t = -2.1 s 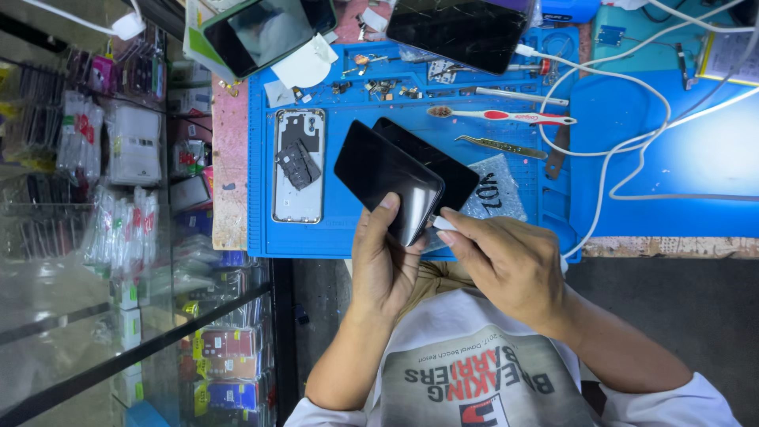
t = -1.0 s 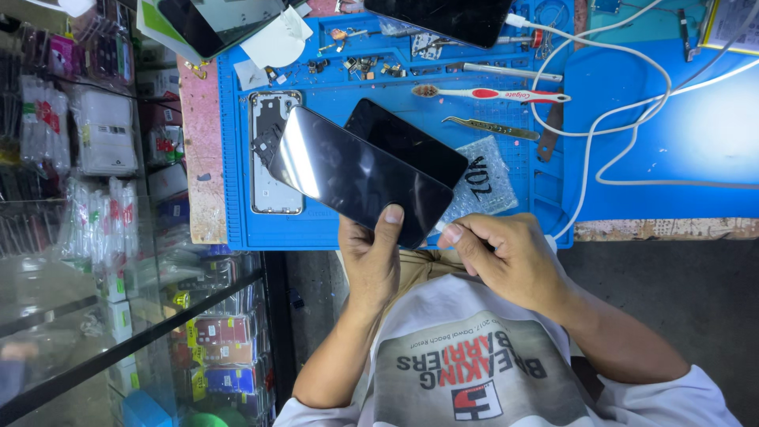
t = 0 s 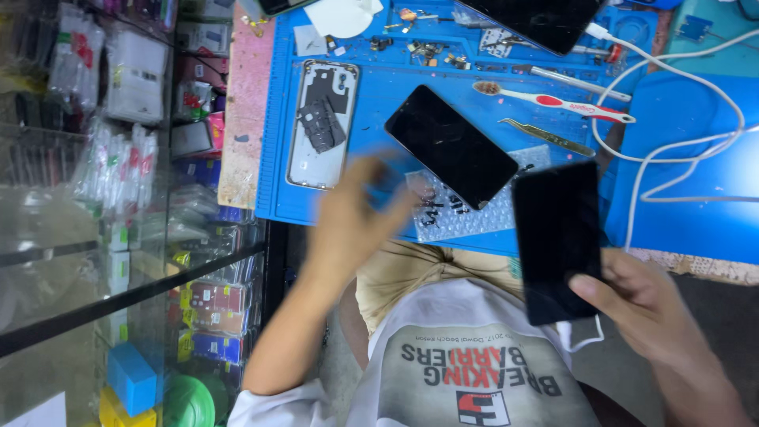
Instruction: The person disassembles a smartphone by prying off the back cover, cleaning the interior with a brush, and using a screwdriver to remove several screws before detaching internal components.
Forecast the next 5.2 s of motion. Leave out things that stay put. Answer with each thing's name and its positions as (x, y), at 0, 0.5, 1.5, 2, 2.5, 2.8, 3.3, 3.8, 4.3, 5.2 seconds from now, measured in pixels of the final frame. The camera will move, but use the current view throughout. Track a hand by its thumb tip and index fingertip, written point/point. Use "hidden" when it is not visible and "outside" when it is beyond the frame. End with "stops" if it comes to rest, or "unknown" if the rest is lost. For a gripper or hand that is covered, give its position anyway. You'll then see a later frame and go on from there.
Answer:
black smartphone with silver edge: (557, 243) (746, 345) outside outside outside outside outside outside outside outside
white knotted charging cable: (630, 231) (678, 318) outside (706, 312) outside outside outside (742, 314) stops
white phone back housing with black insert: (323, 125) (344, 111) outside outside outside outside hidden hidden hidden hidden
left hand: (416, 201)/(390, 163) (351, 156)/(304, 94) (705, 334)/outside (736, 210)/outside (756, 211)/outside outside outside outside outside (551, 401)/(551, 384)
right hand: (582, 285)/(569, 273) (735, 358)/(730, 356) outside outside outside outside outside outside outside (477, 320)/(470, 299)

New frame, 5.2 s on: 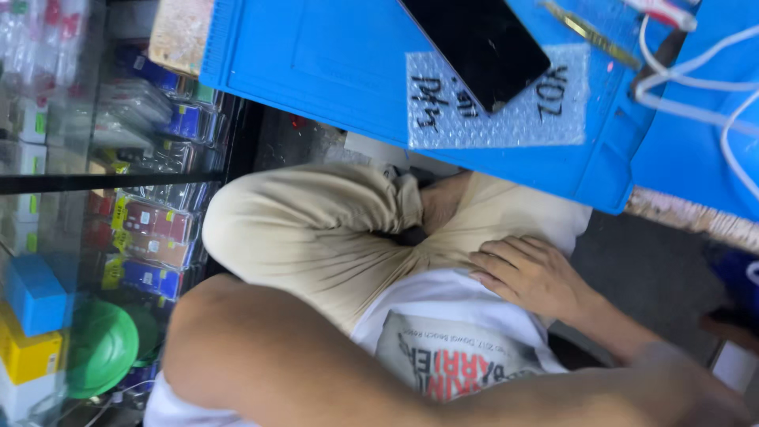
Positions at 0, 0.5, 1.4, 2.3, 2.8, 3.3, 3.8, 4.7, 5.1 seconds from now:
black-screened smartphone body with battery: (477, 42) (477, 42) (477, 42) (477, 42) (477, 42) (477, 42) (473, 76) (480, 125) (484, 136)
right hand: (481, 282)/(476, 260) (489, 276)/(488, 265) (708, 306)/(724, 316) outside outside outside (648, 291)/(674, 273) (521, 163)/(540, 135) (544, 162)/(547, 154)

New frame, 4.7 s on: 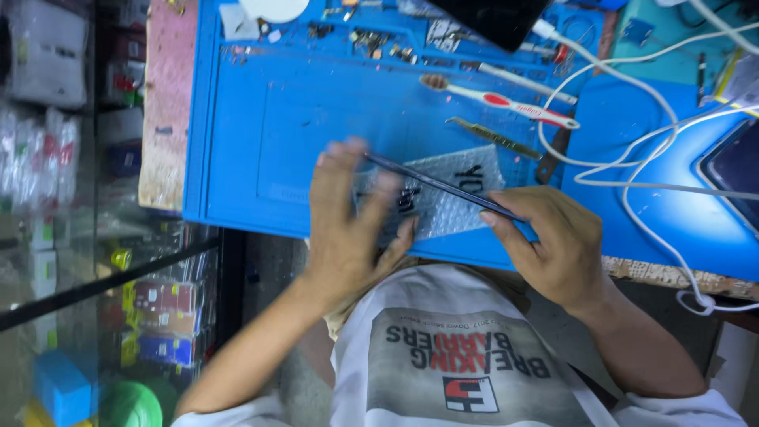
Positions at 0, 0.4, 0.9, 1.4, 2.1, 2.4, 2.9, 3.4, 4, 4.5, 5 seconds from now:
black-screened smartphone body with battery: (441, 187) (446, 199) (362, 186) (395, 183) (441, 172) (456, 187) (429, 184) (378, 171) (367, 165) (386, 165) (417, 171)
magenta-blue gradient back cover: (441, 190) (446, 197) (362, 184) (407, 167) (444, 171) (458, 184) (430, 172) (403, 164) (395, 152) (396, 138) (437, 143)
left hand: (410, 226)/(385, 180) (407, 236)/(372, 159) (304, 179)/(383, 125) (376, 201)/(413, 139) (434, 207)/(435, 138) (461, 221)/(444, 142) (484, 208)/(376, 118) (423, 191)/(353, 104) (389, 170)/(371, 109) (392, 166)/(360, 104) (453, 190)/(385, 105)
right hand: (483, 223)/(496, 199) (504, 219)/(504, 221) (415, 280)/(436, 239) (435, 179)/(448, 108) (459, 152)/(447, 125) (479, 158)/(466, 123) (471, 191)/(498, 139) (428, 214)/(437, 138) (429, 220)/(425, 165) (444, 199)/(435, 163) (465, 207)/(449, 142)

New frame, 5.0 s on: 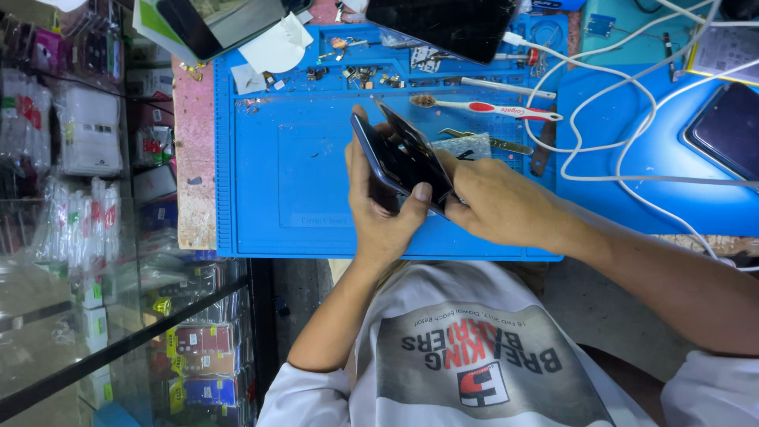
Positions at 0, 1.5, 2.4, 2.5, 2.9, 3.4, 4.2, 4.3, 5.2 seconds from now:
black-screened smartphone body with battery: (394, 166) (329, 168) (444, 176) (445, 176) (416, 192) stops
magenta-blue gradient back cover: (415, 145) (329, 168) (444, 174) (445, 174) (439, 174) (439, 206) (428, 195) (423, 176) (418, 169)
bubble wrap pouch with black writing: (457, 154) (432, 182) (415, 212) stops
silver screwdriver with red cap: (506, 56) (506, 56) (506, 56) (506, 56) (506, 72) (554, 131) (565, 183) (569, 195) (497, 198)
blue-purple precision screwdriver: hidden hidden hidden hidden (472, 69) (527, 72) stops
left hand: (433, 183)/(365, 116) (341, 163)/(356, 127) (423, 223)/(406, 148) (422, 221)/(405, 149) (413, 218)/(402, 147) (401, 226)/(423, 189) (402, 213)/(400, 193) (402, 190)/(401, 178) (406, 168)/(403, 163)
right hand: (450, 200)/(427, 144) (478, 230)/(477, 190) (533, 58)/(540, 38) (533, 57)/(540, 39) (534, 77)/(540, 61) (544, 145)/(566, 110) (553, 191)/(572, 162) (561, 199)/(579, 175) (496, 205)/(519, 188)

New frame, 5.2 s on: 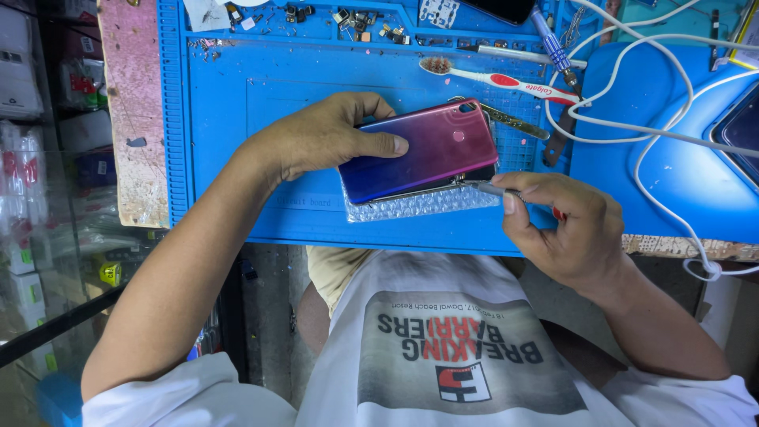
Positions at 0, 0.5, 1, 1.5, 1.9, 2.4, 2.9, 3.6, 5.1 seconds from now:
magenta-blue gradient back cover: (417, 151) (418, 150) (403, 147) (413, 130) (411, 122) (404, 122) (409, 122) (406, 127) (415, 119)
silver screwdriver with red cap: (510, 193) (488, 185) (474, 185) (459, 184) (462, 172) (456, 173) (471, 168) (460, 176) (497, 96)
left hand: (406, 149)/(399, 140) (405, 151)/(397, 136) (414, 144)/(383, 108) (378, 166)/(341, 105) (352, 184)/(320, 148) (367, 204)/(326, 134) (333, 145)/(299, 44) (176, 157)/(169, 146) (356, 182)/(348, 178)
right hand: (504, 199)/(536, 185) (493, 206)/(518, 192) (494, 211)/(481, 172) (457, 199)/(452, 162) (469, 181)/(459, 150) (457, 190)/(454, 147) (467, 186)/(476, 157) (474, 173)/(475, 154) (494, 108)/(510, 97)

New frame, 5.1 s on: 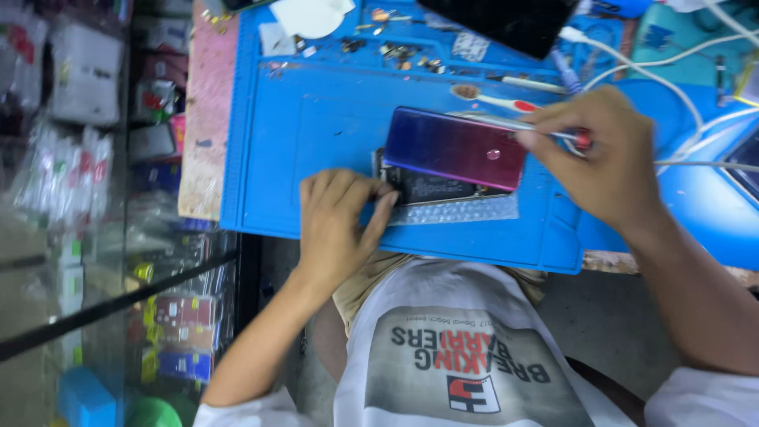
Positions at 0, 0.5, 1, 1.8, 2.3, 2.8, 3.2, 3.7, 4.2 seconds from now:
silver screwdriver with red cap: (528, 128) (445, 102) stops
red and white toothbrush: (516, 104) (509, 94) (381, 130) (339, 160) (349, 101) (344, 64) (403, 58) (402, 77) (390, 81)
left hand: (397, 198)/(390, 193) (419, 228)/(411, 220) (352, 234)/(341, 230) (335, 239)/(326, 234) stops
right hand: (525, 138)/(540, 128) (524, 109)/(527, 92) (396, 136)/(391, 122) (337, 151)/(344, 137) (350, 112)/(356, 98) (342, 75)/(354, 59) (399, 60)/(417, 50) (395, 79)/(410, 64) (383, 82)/(399, 67)

